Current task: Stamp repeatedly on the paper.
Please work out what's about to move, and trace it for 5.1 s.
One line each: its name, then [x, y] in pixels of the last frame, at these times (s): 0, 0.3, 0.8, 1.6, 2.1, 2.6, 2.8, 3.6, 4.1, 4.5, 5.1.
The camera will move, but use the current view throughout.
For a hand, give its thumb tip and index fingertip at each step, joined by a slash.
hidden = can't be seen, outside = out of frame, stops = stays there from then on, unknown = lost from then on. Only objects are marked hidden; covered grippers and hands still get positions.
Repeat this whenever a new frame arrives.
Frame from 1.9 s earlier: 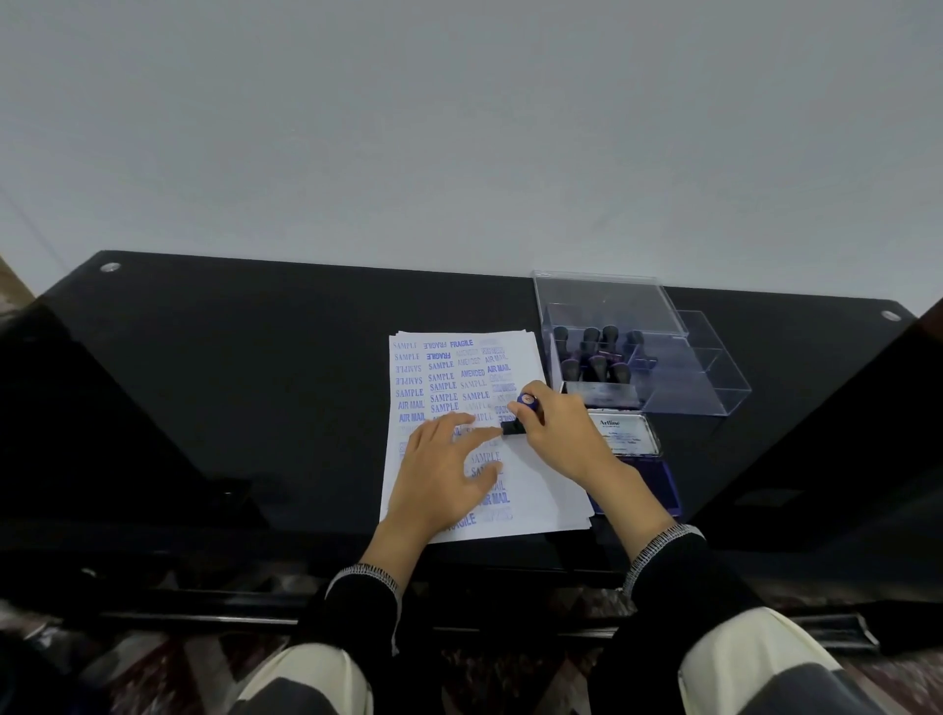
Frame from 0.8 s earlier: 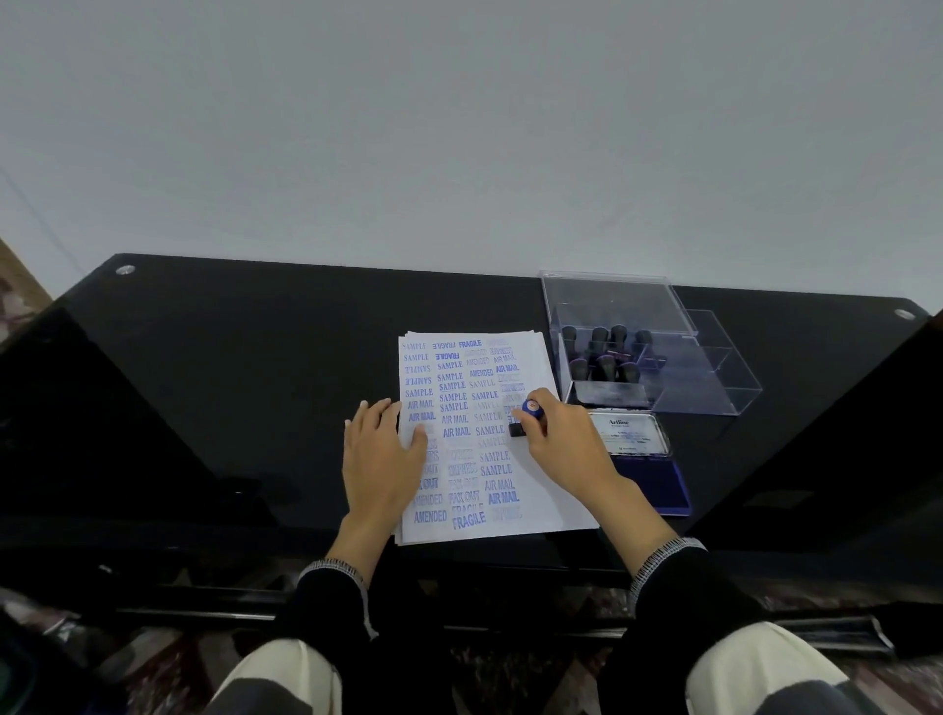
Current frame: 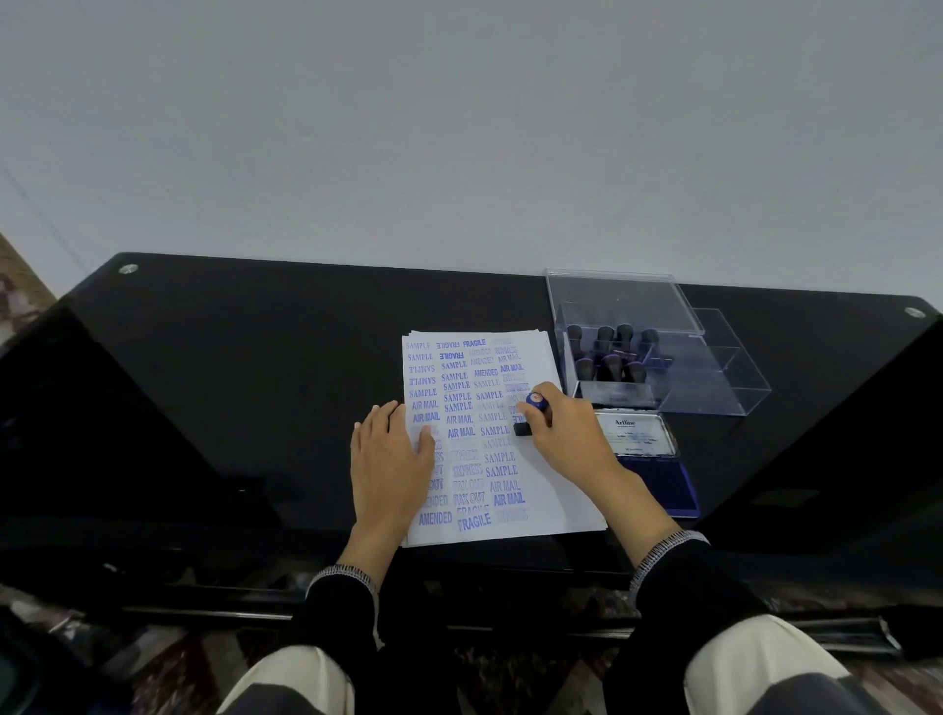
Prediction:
black rubber stamp with blue top: [533, 414] [566, 400] [582, 401] [711, 469] [690, 476] [668, 480] [670, 485] [673, 484] [659, 464] [672, 482] [663, 467]
left hand: [424, 426]/[400, 405] [423, 425]/[402, 405] [424, 425]/[402, 406] [549, 463]/[558, 447] [618, 501]/[595, 449] [620, 500]/[597, 447] [619, 500]/[598, 447] [620, 500]/[597, 447] [619, 499]/[597, 447] [620, 501]/[596, 449] [613, 491]/[598, 449]
right hand: [522, 404]/[528, 404] [579, 378]/[572, 395] [602, 383]/[586, 390] [707, 455]/[696, 464] [683, 465]/[688, 478] [663, 488]/[669, 483] [665, 493]/[670, 491] [666, 489]/[674, 492] [662, 466]/[665, 462] [664, 487]/[674, 491] [659, 468]/[665, 468]

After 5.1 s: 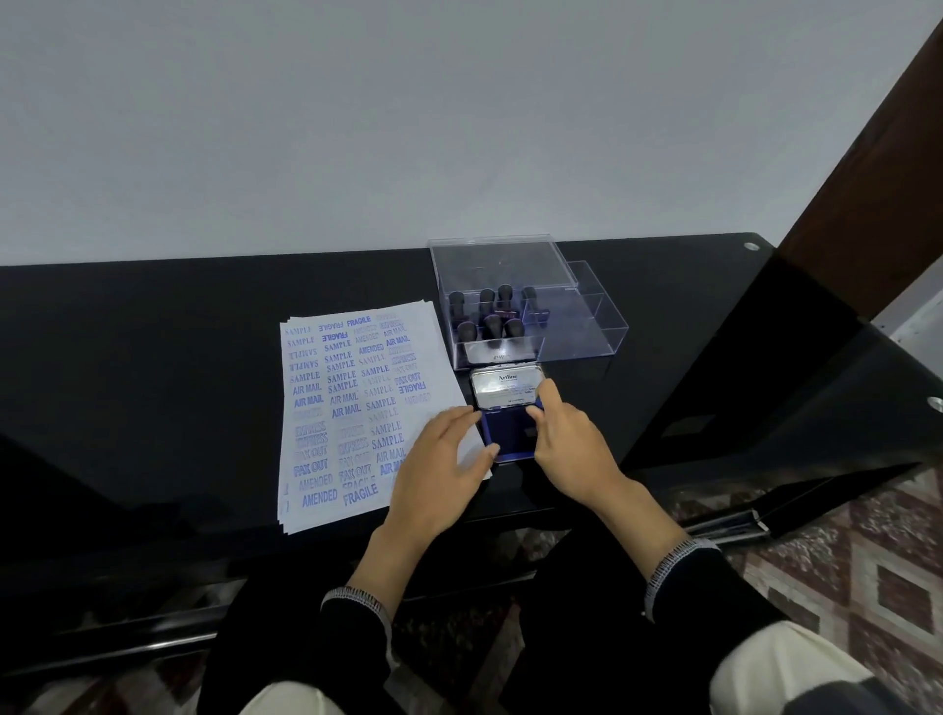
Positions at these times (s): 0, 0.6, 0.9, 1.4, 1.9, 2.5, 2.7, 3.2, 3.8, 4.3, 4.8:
black rubber stamp with blue top: [535, 411] [530, 419] [543, 414] [540, 414] [527, 402] [514, 408] [507, 387] [429, 383] [417, 393] stops
left hand: [492, 441]/[478, 405] [316, 411]/[299, 393] [310, 420]/[294, 403] [312, 418]/[298, 403] [315, 418]/[301, 405] [313, 418]/[305, 404] [328, 418]/[328, 400] [379, 424]/[387, 405] [378, 425]/[395, 408] [377, 425]/[394, 407] [285, 408]/[287, 390]
right hand: [532, 413]/[537, 411] [530, 425]/[532, 421] [540, 423]/[544, 424] [538, 422]/[541, 419] [527, 413]/[524, 411] [517, 420]/[513, 402] [508, 395]/[505, 388] [420, 378]/[427, 380] [404, 388]/[414, 382] stops

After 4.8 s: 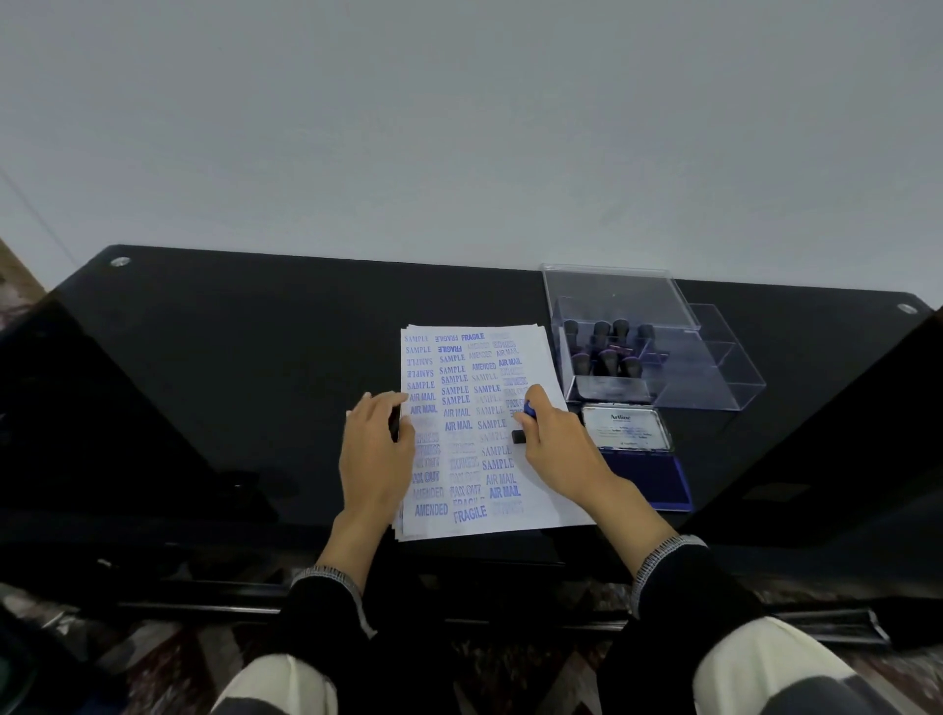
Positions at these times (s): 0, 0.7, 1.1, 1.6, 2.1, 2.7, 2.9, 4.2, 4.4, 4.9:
right hand: [520, 416]/[526, 411] [522, 418]/[523, 413] [527, 427]/[531, 428] [526, 420]/[523, 407] [528, 424]/[525, 409] [529, 430]/[531, 421] [524, 417]/[527, 410] [529, 434]/[530, 421] [523, 420]/[527, 408] [525, 432]/[532, 421]

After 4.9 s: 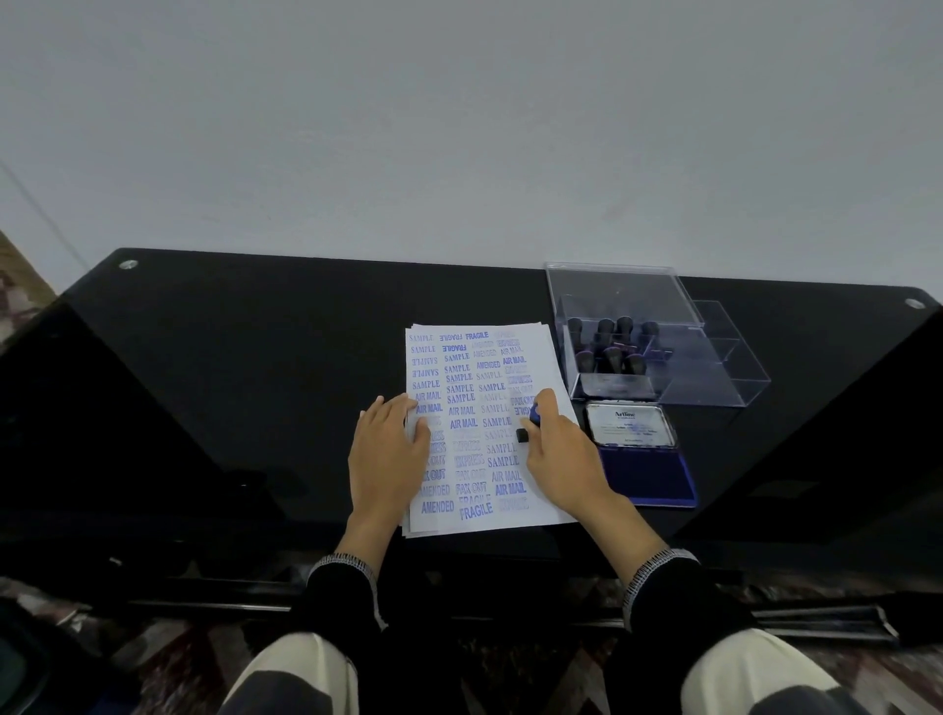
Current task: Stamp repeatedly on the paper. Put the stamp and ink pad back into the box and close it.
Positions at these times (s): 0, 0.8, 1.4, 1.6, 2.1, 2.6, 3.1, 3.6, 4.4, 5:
black rubber stamp with blue top: [532, 422] [636, 408] [593, 415] [697, 391] [728, 311] [676, 337] [677, 330] [711, 335] stops
left hand: [420, 417]/[412, 400] [421, 416]/[414, 403] [441, 418]/[441, 407] [543, 407]/[543, 384] [604, 404]/[597, 362] [598, 403]/[597, 362] [596, 403]/[598, 359] [582, 397]/[576, 383] [622, 498]/[596, 444] [615, 425]/[620, 435]
right hand: [530, 429]/[537, 418] [638, 397]/[636, 401] [591, 413]/[589, 406] [688, 382]/[693, 386] [724, 305]/[740, 298] [684, 326]/[684, 317] [687, 323]/[699, 310] [697, 359]/[688, 353] [686, 438]/[682, 427] [712, 466]/[686, 434]

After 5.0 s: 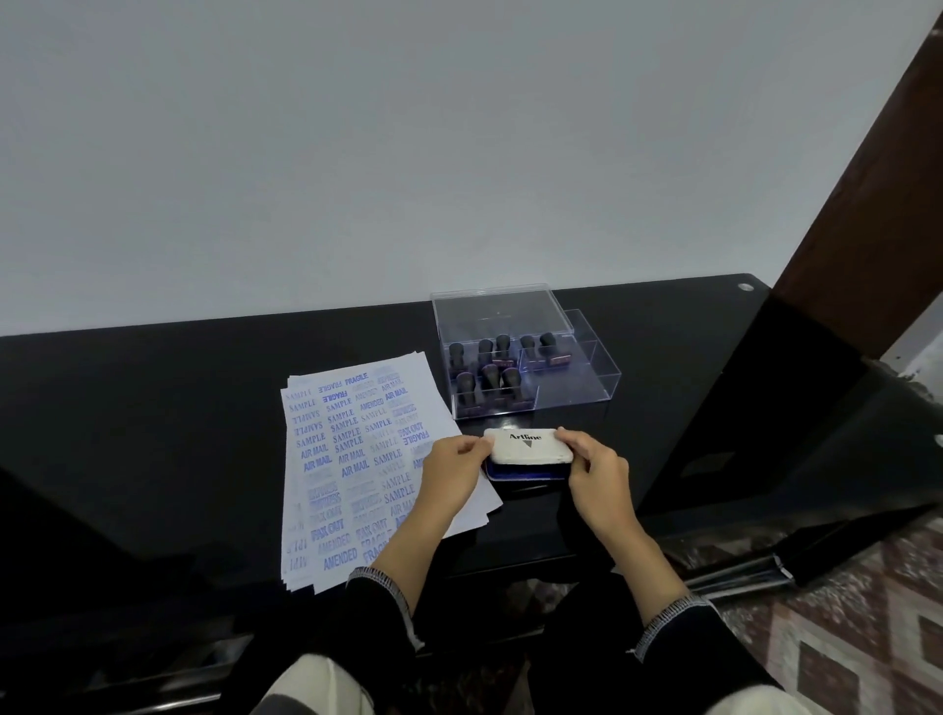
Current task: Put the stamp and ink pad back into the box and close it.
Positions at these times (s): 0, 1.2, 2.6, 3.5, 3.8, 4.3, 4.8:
blue ink pad with white lid: [528, 451] [565, 361] [571, 385] [572, 391] [574, 400] stops
clear plastic compartment box: [529, 369] [529, 369] [535, 381] [534, 376] [537, 391] stops
clear plastic box lid: [500, 315] [500, 315] [500, 315] [496, 283] [518, 299] [538, 359] [537, 364]
left hand: [487, 438]/[494, 447] [480, 440]/[454, 382] [418, 349]/[428, 344] [415, 280]/[428, 282] [430, 319]/[443, 326] [449, 411]/[466, 411] [458, 417]/[469, 413]
right hand: [579, 459]/[555, 434] [587, 348]/[591, 338] [563, 391]/[555, 402] [558, 404]/[555, 410] [557, 414]/[551, 408] [634, 376]/[637, 379] [634, 391]/[635, 393]

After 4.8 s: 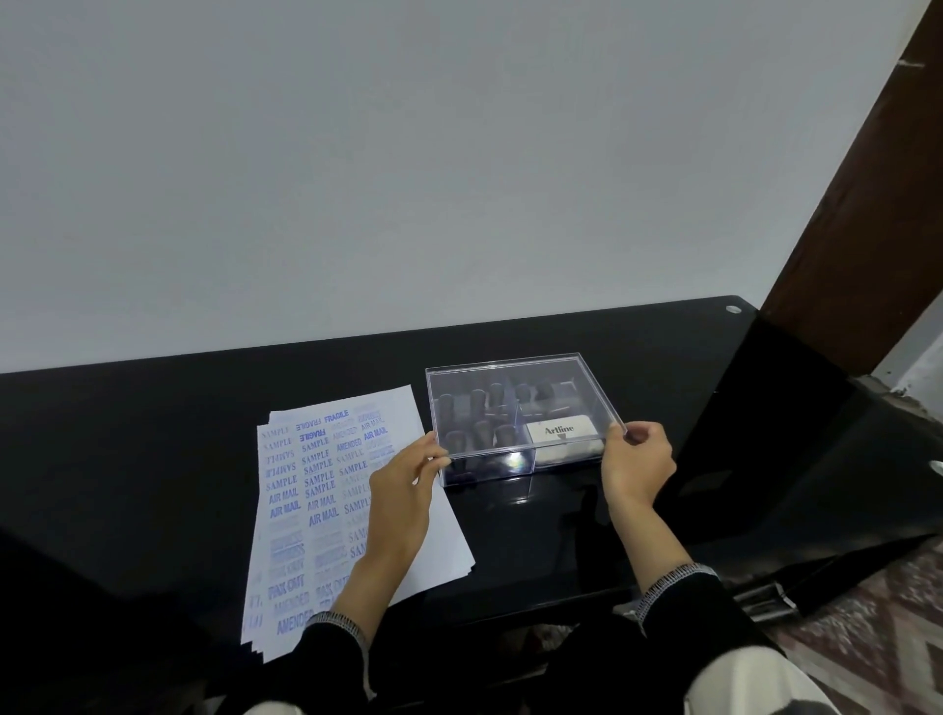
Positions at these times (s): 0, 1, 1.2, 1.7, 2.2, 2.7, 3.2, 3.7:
blue ink pad with white lid: [563, 438] [563, 438] [539, 400] [507, 351] stops
stack of stamped white paper: [351, 509] [355, 503] [357, 503] [360, 501] [361, 500] [364, 535] [328, 392] [302, 440]
clear plastic compartment box: [522, 427] [518, 427] [498, 389] [466, 338] [448, 349] stops
clear plastic box lid: [520, 402] [510, 406] [486, 369] [457, 318] [441, 327] stops
left hand: [442, 456]/[453, 453] [343, 484]/[311, 465] [343, 484]/[309, 464] [342, 487]/[293, 472] [320, 473]/[267, 470] [294, 490]/[271, 479] [252, 396]/[247, 388] [237, 452]/[238, 437]
right hand: [622, 424]/[624, 426] [481, 466]/[498, 433] [478, 419]/[488, 395] [460, 375]/[464, 339] [425, 446]/[446, 435] [414, 471]/[434, 459] [422, 393]/[420, 379] [452, 456]/[454, 435]

